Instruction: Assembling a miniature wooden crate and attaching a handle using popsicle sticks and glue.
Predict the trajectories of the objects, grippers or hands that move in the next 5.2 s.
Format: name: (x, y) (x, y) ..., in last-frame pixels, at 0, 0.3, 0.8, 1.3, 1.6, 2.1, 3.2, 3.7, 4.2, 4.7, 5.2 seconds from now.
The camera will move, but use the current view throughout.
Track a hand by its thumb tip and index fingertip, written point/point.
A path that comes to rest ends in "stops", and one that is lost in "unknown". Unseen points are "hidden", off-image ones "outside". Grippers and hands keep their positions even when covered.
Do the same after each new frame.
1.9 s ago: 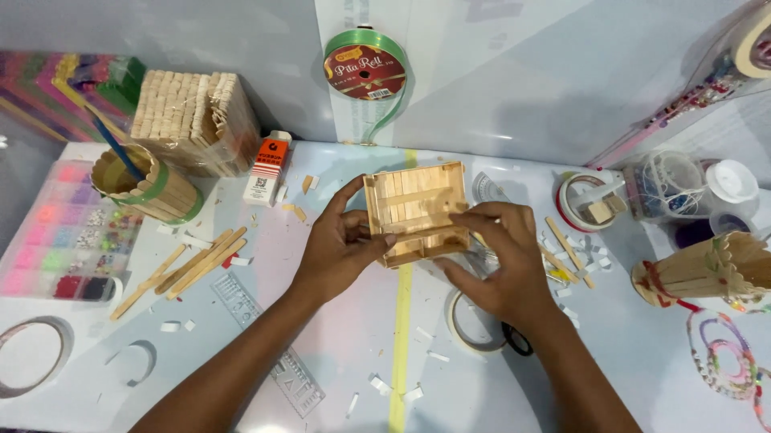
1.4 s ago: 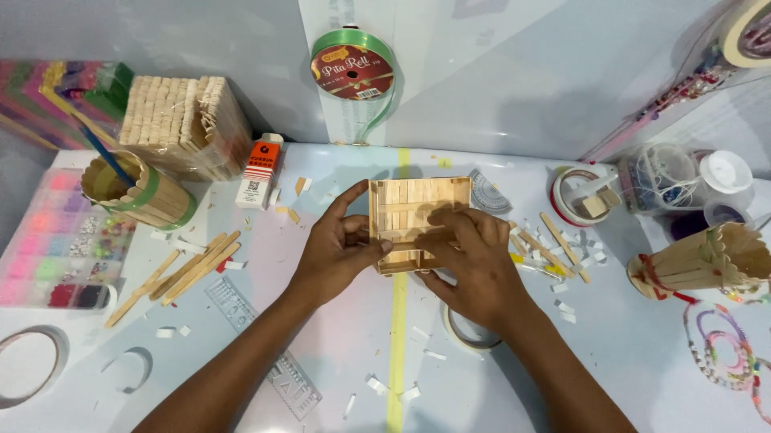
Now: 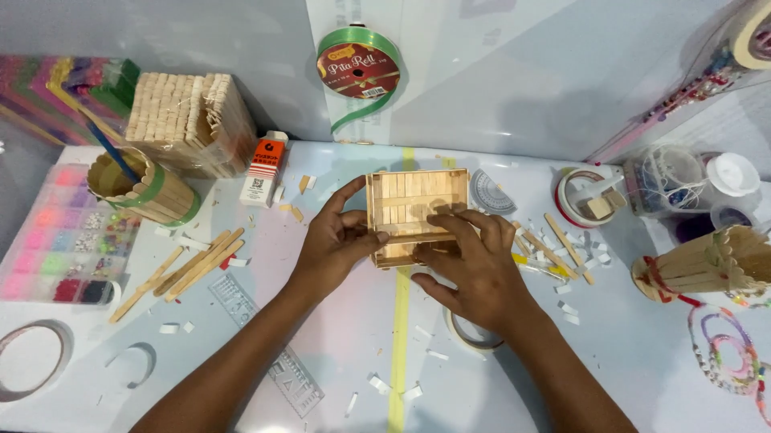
miniature wooden crate: (418, 216) (418, 217) (418, 218) (422, 220) (426, 225) (424, 224) (389, 215) (392, 224) (391, 225) (389, 225) (389, 235)
wooden popsicle stick: (548, 255) (548, 255) (548, 255) (548, 255) (548, 255) (548, 255) (542, 226) (546, 231) (550, 237) (555, 244) (550, 246)
left hand: (388, 238)/(368, 179) (389, 238)/(367, 180) (389, 237)/(367, 179) (387, 241)/(368, 180) (390, 244)/(373, 185) (387, 242)/(371, 185) (364, 232)/(336, 179) (367, 244)/(340, 187) (365, 245)/(340, 187) (362, 244)/(340, 189) (357, 248)/(346, 204)
right hand: (419, 270)/(419, 256) (419, 272)/(418, 257) (419, 273)/(416, 256) (417, 270)/(420, 234) (418, 267)/(419, 248) (417, 270)/(420, 239) (552, 237)/(553, 229) (520, 248)/(524, 243) (519, 247)/(520, 241) (548, 206)/(545, 203) (480, 235)/(485, 229)

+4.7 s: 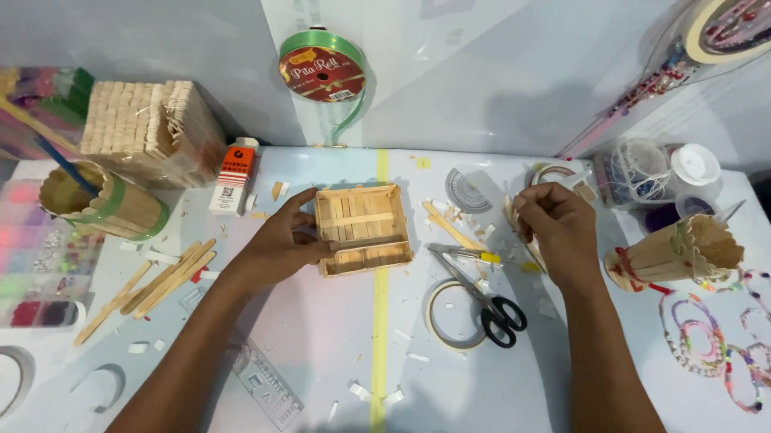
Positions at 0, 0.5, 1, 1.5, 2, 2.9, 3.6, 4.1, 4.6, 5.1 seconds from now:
miniature wooden crate: (363, 229) (363, 239) (363, 244) (348, 239) (348, 239) (357, 242) (359, 244) (364, 241) (363, 239) (349, 242)
wooden popsicle stick: (449, 226) (447, 223) (454, 219) (411, 266) (408, 257) (379, 259) (415, 249) (394, 258) (391, 255) (412, 244)
wooden popsicle stick: (528, 241) (511, 241) stops
left hand: (335, 250)/(312, 194) (330, 254)/(319, 209) (338, 242)/(316, 190) (374, 271)/(388, 259) (363, 263)/(366, 254) (351, 247)/(363, 245) (359, 299)/(366, 248) (377, 289)/(357, 288) (384, 286)/(362, 287) (380, 271)/(378, 217)
right hand: (520, 203)/(517, 200) (456, 234)/(460, 228) (453, 224)/(458, 233) (409, 267)/(410, 256) (437, 258)/(431, 254) (398, 277)/(395, 277) (429, 253)/(427, 258) (394, 259)/(409, 269) (392, 260)/(404, 270) (415, 252)/(420, 253)

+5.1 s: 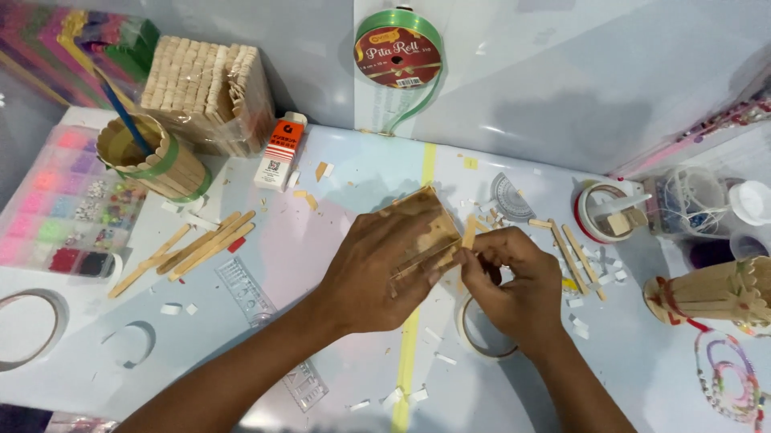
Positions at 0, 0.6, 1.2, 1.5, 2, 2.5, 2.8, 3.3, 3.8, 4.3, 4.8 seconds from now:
miniature wooden crate: (416, 235) (421, 234) (414, 231) (414, 231) (412, 232) (412, 231) (412, 230) (426, 249) (419, 248) (411, 249) (398, 252)
wooden popsicle stick: (466, 244) (472, 247) (447, 257) (445, 258) (439, 255) (441, 254) (440, 255) (506, 243) (470, 247) (479, 227) (463, 245)
left hand: (438, 269)/(442, 213) (444, 289)/(441, 239) (428, 284)/(415, 275) (429, 282)/(408, 288) (426, 284)/(412, 275) (425, 285)/(408, 281) (425, 285)/(412, 278) (394, 288)/(405, 274) (384, 279)/(408, 255) (359, 238)/(374, 194) (372, 210)/(366, 205)
right hand: (466, 253)/(472, 255) (472, 247)/(477, 261) (445, 258)/(457, 274) (440, 258)/(455, 277) (433, 256)/(444, 274) (435, 254)/(447, 270) (437, 254)/(448, 271) (490, 252)/(504, 231) (464, 253)/(451, 250) (482, 227)/(471, 227) (465, 244)/(454, 245)

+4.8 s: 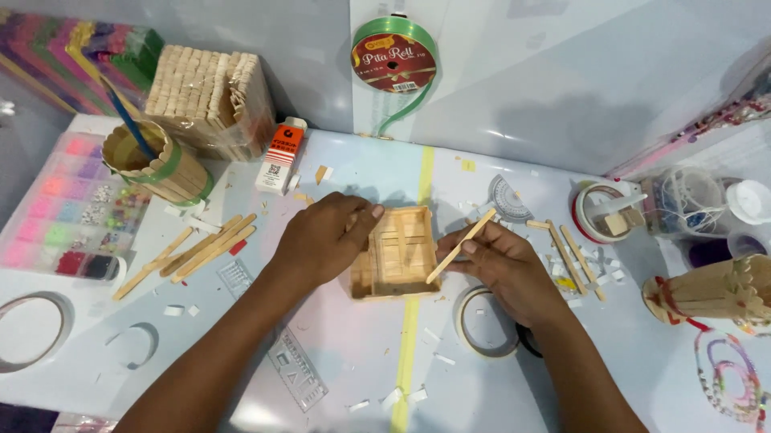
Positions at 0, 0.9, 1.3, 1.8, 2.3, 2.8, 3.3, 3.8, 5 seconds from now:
miniature wooden crate: (396, 253) (402, 271) (398, 280) (397, 281) (397, 281) stops
wooden popsicle stick: (461, 245) (450, 220) (402, 207) (389, 208) (385, 207) (384, 207) (392, 203) (463, 204) (394, 235)
left hand: (371, 211)/(366, 206) (387, 251)/(382, 218) (396, 250)/(385, 204) (388, 252)/(380, 194) (385, 253)/(379, 190) (384, 254)/(380, 194) (388, 253)/(382, 192) (404, 265)/(400, 191) (391, 215)/(399, 211)
right hand: (463, 244)/(452, 245) (450, 227)/(446, 220) (400, 215)/(397, 216) (383, 218)/(396, 225) (380, 217)/(396, 224) (380, 218)/(396, 225) (388, 210)/(400, 218) (468, 207)/(471, 221) (419, 254)/(414, 255)

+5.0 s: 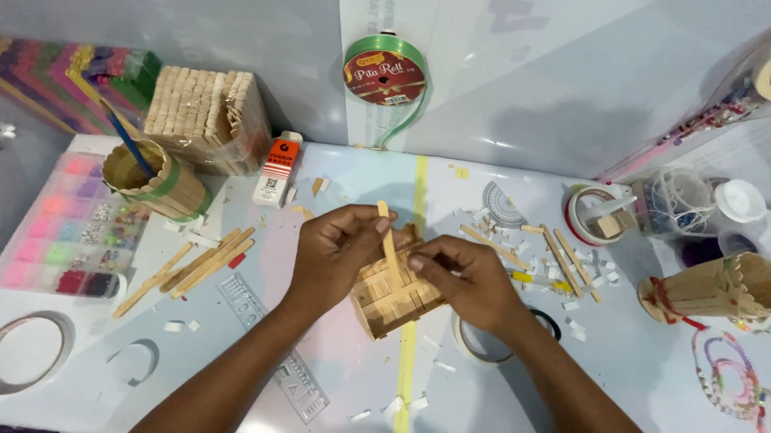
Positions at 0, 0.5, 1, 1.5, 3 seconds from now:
wooden popsicle stick: (389, 244) (367, 243) (374, 235) (381, 225) (421, 265)
black-handled scissors: (543, 322) (519, 320) (520, 320) (518, 316) (461, 301)
left hand: (385, 225)/(393, 220) (375, 246)/(375, 250) (355, 221)/(354, 233) (377, 227)/(392, 221) (419, 270)/(431, 268)
right hand: (414, 262)/(409, 262) (502, 305)/(511, 306) (508, 284)/(503, 280) (531, 348)/(513, 316) (455, 330)/(448, 293)

